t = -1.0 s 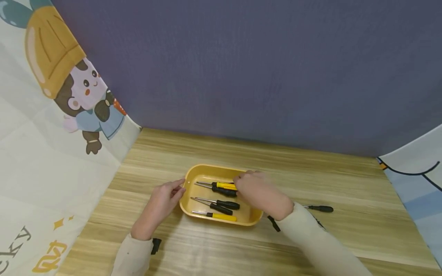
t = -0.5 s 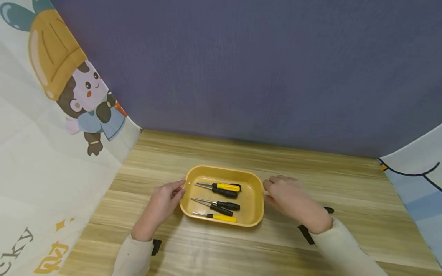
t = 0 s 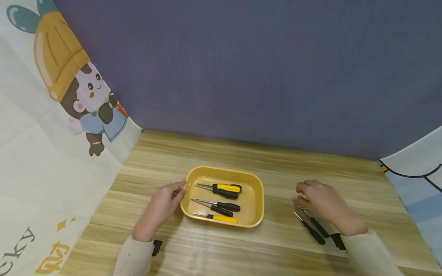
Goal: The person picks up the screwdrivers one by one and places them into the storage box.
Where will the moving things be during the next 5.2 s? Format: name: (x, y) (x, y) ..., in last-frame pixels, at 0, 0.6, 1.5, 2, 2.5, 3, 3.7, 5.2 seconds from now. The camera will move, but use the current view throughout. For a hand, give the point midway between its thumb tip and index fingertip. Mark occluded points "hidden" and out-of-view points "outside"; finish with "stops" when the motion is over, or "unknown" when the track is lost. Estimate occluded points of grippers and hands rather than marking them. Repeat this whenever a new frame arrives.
small black screwdriver: (319, 209) (317, 209) (315, 206) (306, 198) (264, 182) (224, 176) (219, 180) (222, 181)
right hand: (302, 200) (323, 214) (322, 212) (312, 205) (271, 188) (232, 182) (229, 184) (317, 227)

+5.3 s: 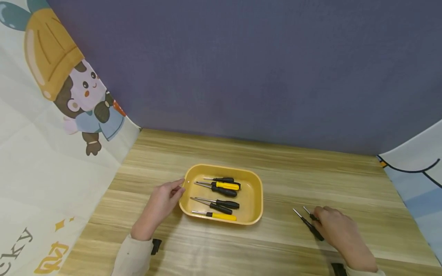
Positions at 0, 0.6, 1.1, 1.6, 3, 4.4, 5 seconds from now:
small black screwdriver: (313, 217) (315, 217) (300, 203) (243, 176) (227, 180) stops
black screwdriver: (309, 225) (309, 225) (309, 225) hidden hidden (308, 223) (301, 203)
right hand: (318, 227) (322, 228) (305, 212) (251, 181) (249, 183) (313, 232) (305, 211)

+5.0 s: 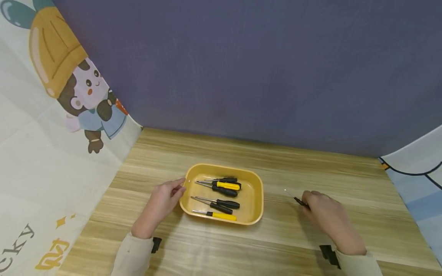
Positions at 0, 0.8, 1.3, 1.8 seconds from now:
black screwdriver: (301, 202) (229, 173) (216, 177) (217, 179)
right hand: (306, 212) (239, 177) (226, 179) (228, 179)

